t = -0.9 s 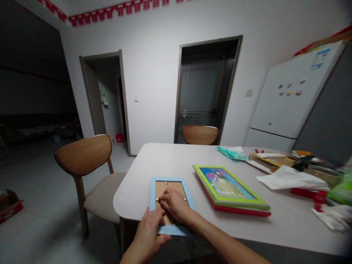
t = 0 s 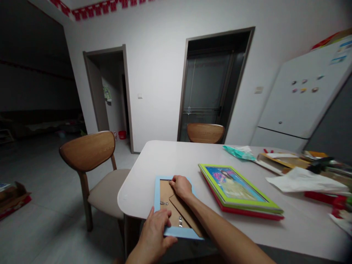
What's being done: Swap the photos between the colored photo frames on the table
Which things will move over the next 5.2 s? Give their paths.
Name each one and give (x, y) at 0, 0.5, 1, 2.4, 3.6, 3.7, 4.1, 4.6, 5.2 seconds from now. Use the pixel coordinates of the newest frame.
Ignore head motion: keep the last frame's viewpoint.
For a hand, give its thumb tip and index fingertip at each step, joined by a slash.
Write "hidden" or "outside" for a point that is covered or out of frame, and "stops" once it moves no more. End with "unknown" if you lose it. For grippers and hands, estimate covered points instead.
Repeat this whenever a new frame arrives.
light blue photo frame: (176, 203) (178, 204) (181, 176) (187, 167) (178, 161) (178, 161) (178, 161) (178, 161) (173, 170)
brown backing board with stand: (175, 203) (178, 204) (174, 171) hidden hidden hidden hidden hidden hidden
pink portrait photo: hidden hidden hidden (187, 166) (178, 161) (178, 161) (178, 161) (178, 161) (173, 170)
lime green photo frame: (235, 187) (235, 187) (235, 187) (188, 183) hidden hidden (175, 164) stops
red photo frame: (240, 203) (240, 203) (240, 203) (188, 187) (178, 180) stops
left hand: (173, 239)/(174, 216) (180, 247)/(181, 222) (189, 195)/(184, 190) (173, 181)/(172, 174) (196, 174)/(175, 144) (195, 175)/(175, 148) (160, 149)/(173, 172) (160, 152)/(173, 175) (170, 177)/(171, 179)
right hand: (171, 181)/(172, 183) (174, 175)/(175, 179) (184, 191)/(174, 190) (201, 173)/(199, 176) (194, 174)/(196, 146) (191, 175)/(192, 151) (192, 152)/(191, 175) (187, 152)/(185, 175) (177, 189)/(175, 182)

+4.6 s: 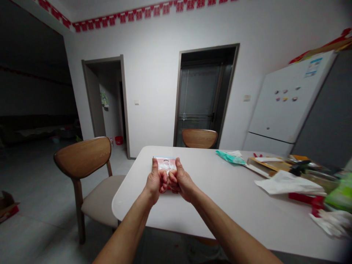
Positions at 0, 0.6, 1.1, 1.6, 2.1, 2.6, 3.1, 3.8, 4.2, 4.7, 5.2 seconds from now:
light blue photo frame: (167, 167) (166, 175) (185, 203) (185, 222) (178, 218) (177, 218) (176, 219) (176, 219) (177, 219) (177, 220) (180, 221)
brown backing board with stand: hidden hidden (185, 203) (185, 222) (178, 218) (177, 218) (176, 219) (176, 219) (176, 219) (178, 219) (178, 212)
pink portrait photo: (167, 166) (166, 175) hidden hidden hidden hidden hidden hidden hidden hidden hidden
left hand: (153, 158)/(165, 180) (164, 182)/(164, 184) (186, 237)/(190, 213) (195, 258)/(201, 250) (193, 263)/(195, 241) (162, 221)/(158, 202) (159, 221)/(158, 203) (158, 222)/(158, 203) (157, 223)/(158, 203) (158, 222)/(158, 203) (164, 210)/(161, 200)
right hand: (178, 158)/(177, 179) (170, 194)/(168, 187) (202, 179)/(192, 175) (197, 207)/(190, 200) (193, 205)/(189, 195) (191, 207)/(187, 205) (171, 195)/(168, 195) (161, 215)/(160, 213) (180, 232)/(173, 226) (180, 229)/(174, 219) (181, 216)/(173, 202)

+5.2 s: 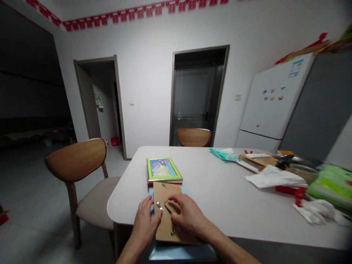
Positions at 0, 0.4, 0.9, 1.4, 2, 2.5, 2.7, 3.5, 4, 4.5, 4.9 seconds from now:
light blue photo frame: (175, 219) (175, 218) (180, 217) (179, 210) (188, 217) (185, 218) stops
brown backing board with stand: (172, 210) (137, 208) (136, 213) (131, 213) (131, 213) (131, 213) (131, 213) (131, 213) (131, 213) (131, 212) (135, 209)
pink portrait photo: hidden (175, 218) (180, 217) (172, 202) (155, 215) (154, 216) (152, 215) (191, 210) (184, 214) (184, 218) (186, 217)
left hand: (159, 209)/(157, 200) (127, 203)/(126, 201) (128, 209)/(126, 198) (179, 226)/(185, 206) (143, 230)/(139, 216) (153, 253)/(161, 223) (151, 242)/(162, 220) (172, 232)/(165, 209) outside/(177, 227) (135, 246)/(139, 215) (126, 232)/(129, 217)
right hand: (175, 214)/(168, 201) (181, 203)/(180, 194) (192, 203)/(190, 191) (188, 195)/(187, 184) (200, 201)/(198, 194) (197, 202)/(196, 198) (195, 200)/(194, 195) (198, 198)/(189, 191) (191, 200)/(187, 197) (181, 202)/(180, 193) (139, 229)/(140, 210)

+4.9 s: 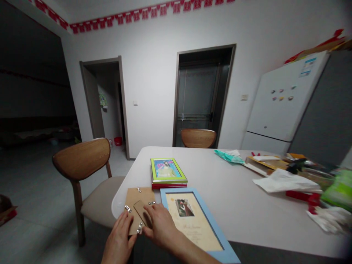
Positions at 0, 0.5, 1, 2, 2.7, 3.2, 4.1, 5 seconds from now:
light blue photo frame: (190, 221) (190, 221) (190, 221) (180, 220) (178, 216) stops
brown backing board with stand: (140, 210) (143, 219) (190, 221) (180, 219) (179, 216) stops
left hand: (130, 233)/(132, 217) (144, 248)/(141, 225) (189, 260)/(189, 237) outside/(172, 241) (170, 261)/(170, 238) outside/(170, 232) (169, 262)/(171, 235) outside/(170, 240)
right hand: (143, 231)/(144, 211) (160, 233)/(153, 214) (208, 235)/(197, 219) (186, 232)/(180, 227) (189, 244)/(177, 245) (172, 219)/(167, 221) (164, 214)/(163, 219) (172, 194)/(172, 197)

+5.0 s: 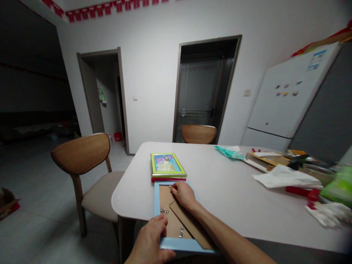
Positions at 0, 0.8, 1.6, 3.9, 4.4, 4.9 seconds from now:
light blue photo frame: (177, 211) (179, 212) (177, 211) (224, 192) stops
lime green photo frame: (167, 165) (167, 165) (167, 165) (172, 162) (178, 173) (187, 207)
blue photo of woman in gown: (167, 164) (167, 164) (167, 164) (173, 161) (177, 172) hidden
left hand: (169, 257)/(170, 233) (170, 257)/(170, 232) (166, 254)/(167, 222) (165, 176)/(161, 172) unknown
right hand: (172, 189)/(172, 192) (180, 187)/(179, 190) (194, 206)/(190, 206) (186, 169)/(188, 168) (184, 166)/(181, 172) (177, 241)/(173, 220)

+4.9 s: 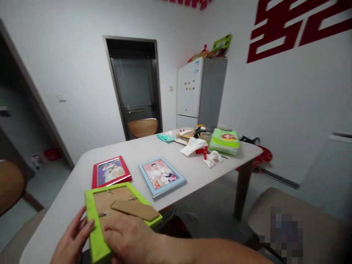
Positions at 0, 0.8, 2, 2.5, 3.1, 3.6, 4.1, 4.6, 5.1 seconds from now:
lime green photo frame: (120, 214) (116, 224) (116, 224) (114, 223) (116, 223) (114, 223) (117, 222) (121, 224) (119, 222)
brown backing board with stand: (120, 210) (120, 221) (118, 223) (117, 222) (118, 222) (117, 221) (119, 220) (116, 216) (58, 243)
left hand: (91, 214)/(89, 205) (96, 242)/(91, 223) (96, 243)/(90, 224) (96, 243)/(91, 224) (96, 243)/(92, 224) (96, 242)/(93, 222) (98, 241)/(94, 223) (100, 232)/(97, 222) (39, 249)/(43, 254)
right hand: (107, 263)/(102, 241) (133, 204)/(131, 207) (106, 221)/(106, 226) (125, 241)/(119, 248) (108, 238)/(109, 232) (111, 197)/(112, 199) (116, 212)/(117, 204) (124, 216)/(119, 210) (131, 199)/(131, 190)

